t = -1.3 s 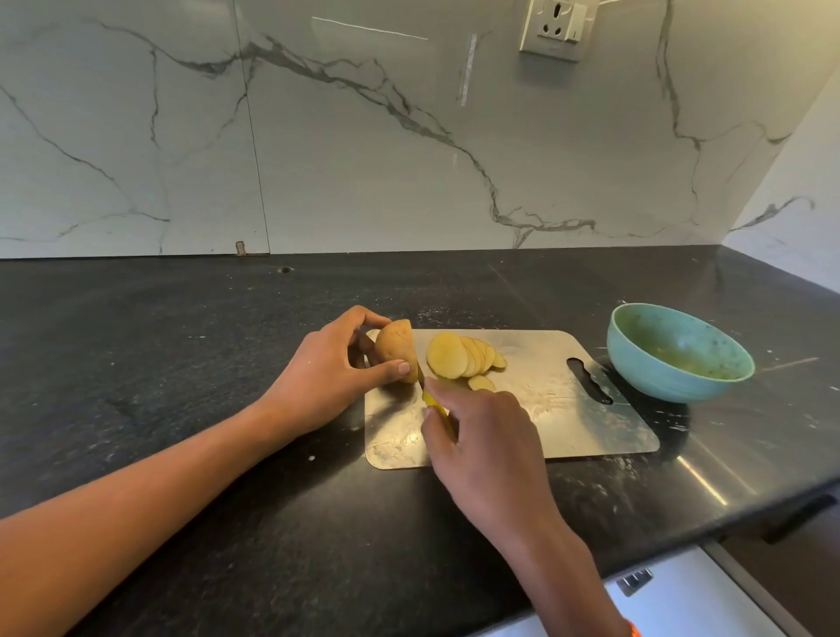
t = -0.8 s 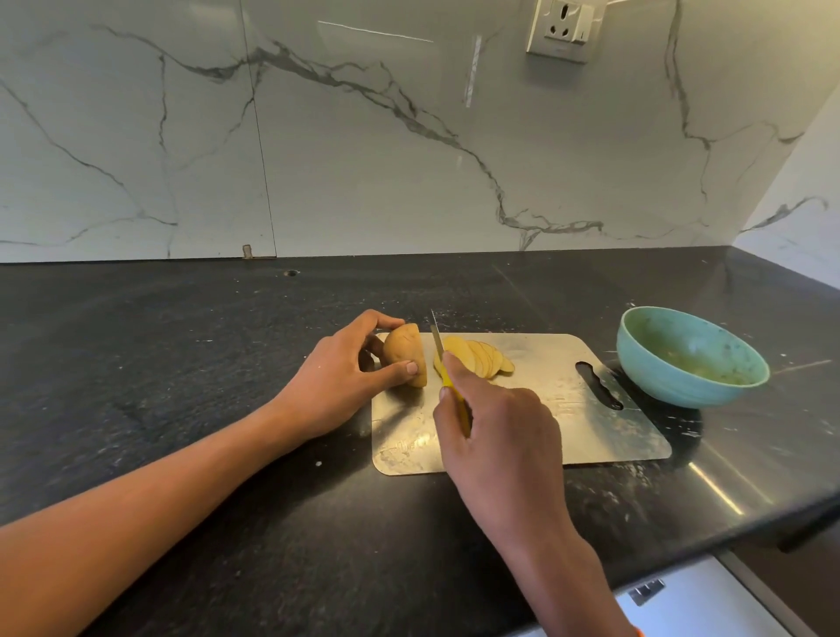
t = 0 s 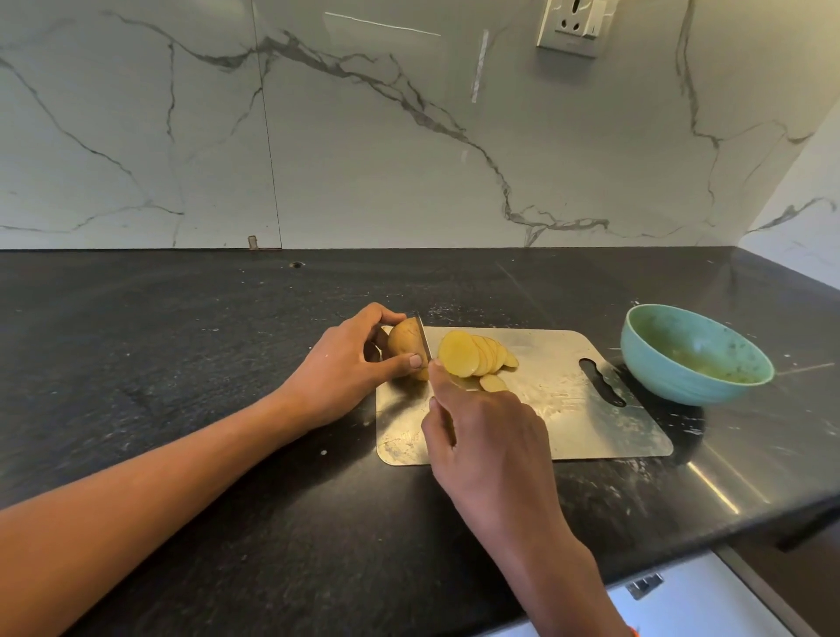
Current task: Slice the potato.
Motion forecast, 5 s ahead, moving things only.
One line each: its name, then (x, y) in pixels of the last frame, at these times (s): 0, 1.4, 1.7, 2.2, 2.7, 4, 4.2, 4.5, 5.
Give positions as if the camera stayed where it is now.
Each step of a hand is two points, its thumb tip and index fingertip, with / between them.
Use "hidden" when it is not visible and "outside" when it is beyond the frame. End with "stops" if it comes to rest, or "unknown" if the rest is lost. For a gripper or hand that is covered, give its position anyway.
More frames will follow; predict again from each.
yellow-handled knife: (429, 361) (430, 377) (432, 391) (456, 401) (447, 368) (444, 365) (440, 363) (436, 358) (430, 362)
left hand: (422, 356)/(407, 319) (413, 361)/(406, 324) (414, 358)/(405, 324) (412, 355)/(400, 322) (412, 344)/(403, 317) (413, 321)/(388, 322) (419, 340)/(391, 343) (422, 347)/(404, 331) (401, 377)/(404, 319)
right hand: (423, 418)/(429, 370) (421, 390)/(422, 353) (430, 422)/(425, 376) (453, 422)/(453, 376) (442, 379)/(443, 341) (441, 380)/(446, 342) (438, 380)/(444, 339) (432, 373)/(438, 329) (419, 385)/(434, 327)

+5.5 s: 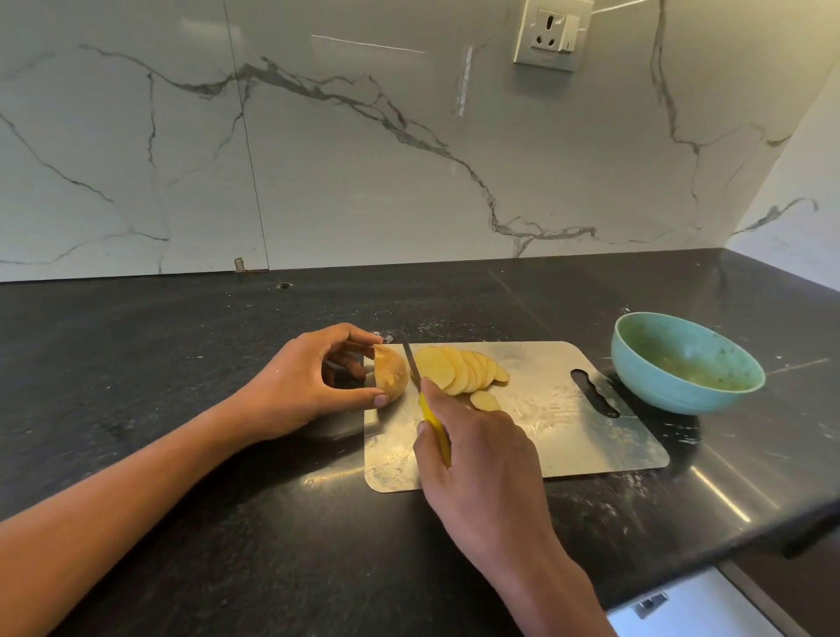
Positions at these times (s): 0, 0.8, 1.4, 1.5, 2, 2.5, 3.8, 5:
potato: (390, 373) (388, 370) (386, 369) (386, 369) (387, 369) (384, 364) (386, 366) (384, 356)
yellow-handled knife: (421, 393) (409, 381) (414, 384) (413, 380) (402, 399) (403, 396) (402, 375) (415, 400)
left hand: (383, 397)/(385, 339) (381, 391)/(382, 341) (381, 391)/(380, 341) (381, 391)/(380, 341) (381, 392)/(381, 342) (385, 377)/(377, 347) (386, 386)/(383, 341) (382, 367)/(383, 337)
right hand: (412, 414)/(420, 355) (396, 414)/(402, 352) (402, 415)/(408, 359) (400, 414)/(406, 357) (393, 424)/(392, 370) (395, 425)/(400, 366) (392, 424)/(397, 369) (409, 413)/(410, 368)

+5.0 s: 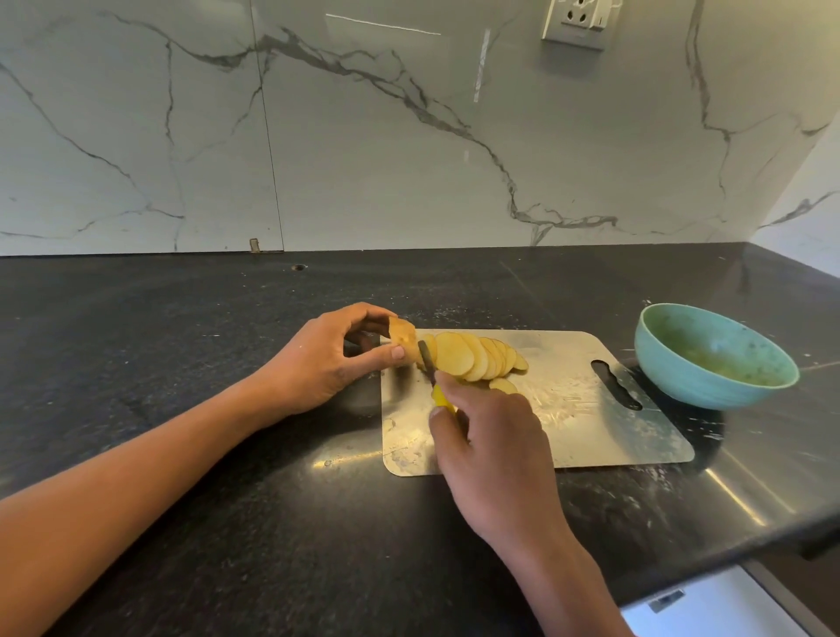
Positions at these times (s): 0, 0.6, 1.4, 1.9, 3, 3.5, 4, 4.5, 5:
yellow-handled knife: (436, 384) (443, 368) (420, 373) (424, 375) (451, 368) (434, 367) (423, 358) (425, 369) (464, 361)
left hand: (402, 350)/(402, 320) (404, 372)/(404, 319) (405, 369)/(404, 323) (405, 357)/(403, 327) (406, 365)/(406, 317) stops
right hand: (430, 397)/(431, 351) (435, 389)/(443, 339) (413, 408)/(405, 367) (414, 404)/(420, 345) (438, 388)/(448, 336) (420, 386)/(430, 332) (415, 397)/(417, 339) (418, 399)/(420, 346) (450, 377)/(465, 331)

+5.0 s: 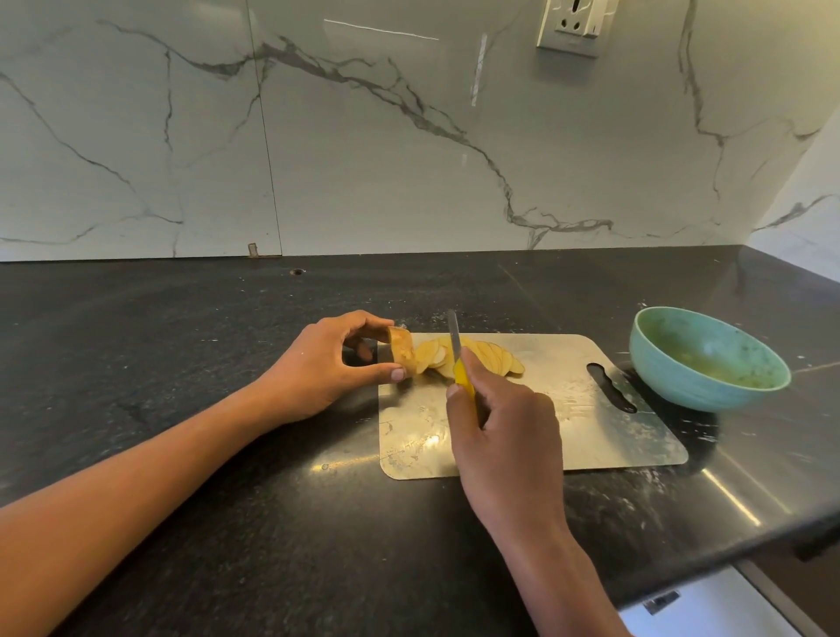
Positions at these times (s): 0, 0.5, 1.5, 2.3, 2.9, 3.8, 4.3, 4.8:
yellow-handled knife: (459, 365) (422, 373) (418, 376) (432, 371) (430, 370) (414, 362) (414, 373) (415, 378)
left hand: (401, 371)/(399, 323) (402, 371)/(401, 325) (403, 367)/(402, 328) (410, 362)/(404, 327) (406, 372)/(406, 323) (404, 374)/(405, 327) (405, 371)/(404, 325) (408, 348)/(407, 326)
right hand: (446, 381)/(460, 335) (411, 397)/(416, 344) (408, 403)/(406, 358) (424, 393)/(429, 339) (415, 389)/(425, 333) (409, 396)/(408, 342) (402, 407)/(395, 375) (402, 408)/(403, 355)

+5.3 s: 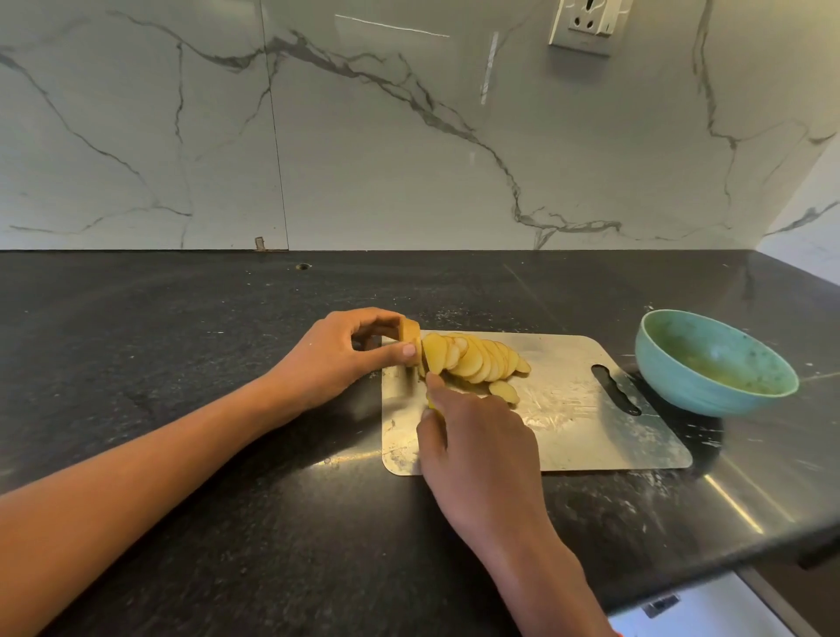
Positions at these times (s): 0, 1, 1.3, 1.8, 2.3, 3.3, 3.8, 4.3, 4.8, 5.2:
yellow-handled knife: (428, 370) (422, 361) (419, 350) (417, 369) (434, 365) (428, 369) (423, 366) (419, 357) (417, 356) (417, 365)
left hand: (415, 348)/(415, 321) (415, 369)/(408, 324) (413, 373)/(409, 325) (411, 371)/(404, 327) (412, 351)/(409, 313) (415, 375)/(407, 320) (417, 372)/(408, 325) (413, 373)/(407, 327) (410, 358)/(406, 324) (411, 356)/(405, 321)
right hand: (422, 395)/(423, 347) (407, 405)/(411, 350) (409, 385)/(412, 332) (406, 399)/(401, 360) (424, 388)/(431, 334) (411, 396)/(421, 340) (414, 409)/(417, 355) (408, 399)/(410, 342) (405, 396)/(409, 333) (405, 400)/(402, 350)

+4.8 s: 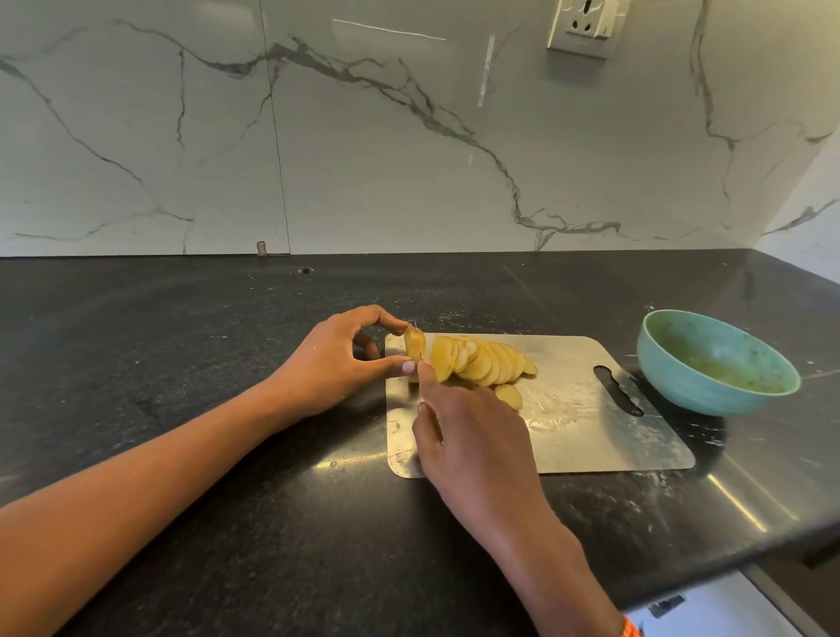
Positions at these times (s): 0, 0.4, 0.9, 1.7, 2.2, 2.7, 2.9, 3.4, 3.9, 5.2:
yellow-handled knife: (421, 359) (422, 368) (426, 382) (429, 388) (432, 397) (432, 370) (429, 371) (428, 372) (426, 371) (422, 350)
left hand: (414, 360)/(410, 327) (414, 358)/(408, 324) (412, 343)/(415, 318) (419, 388)/(417, 318) (416, 376)/(422, 324) (417, 375)/(413, 324) stops
right hand: (410, 398)/(413, 336) (410, 403)/(406, 353) (423, 406)/(420, 355) (424, 398)/(426, 349) (417, 398)/(421, 348) (415, 396)/(424, 342) (415, 396)/(423, 342) (416, 406)/(421, 351) (413, 407)/(419, 352) (411, 387)/(413, 336)

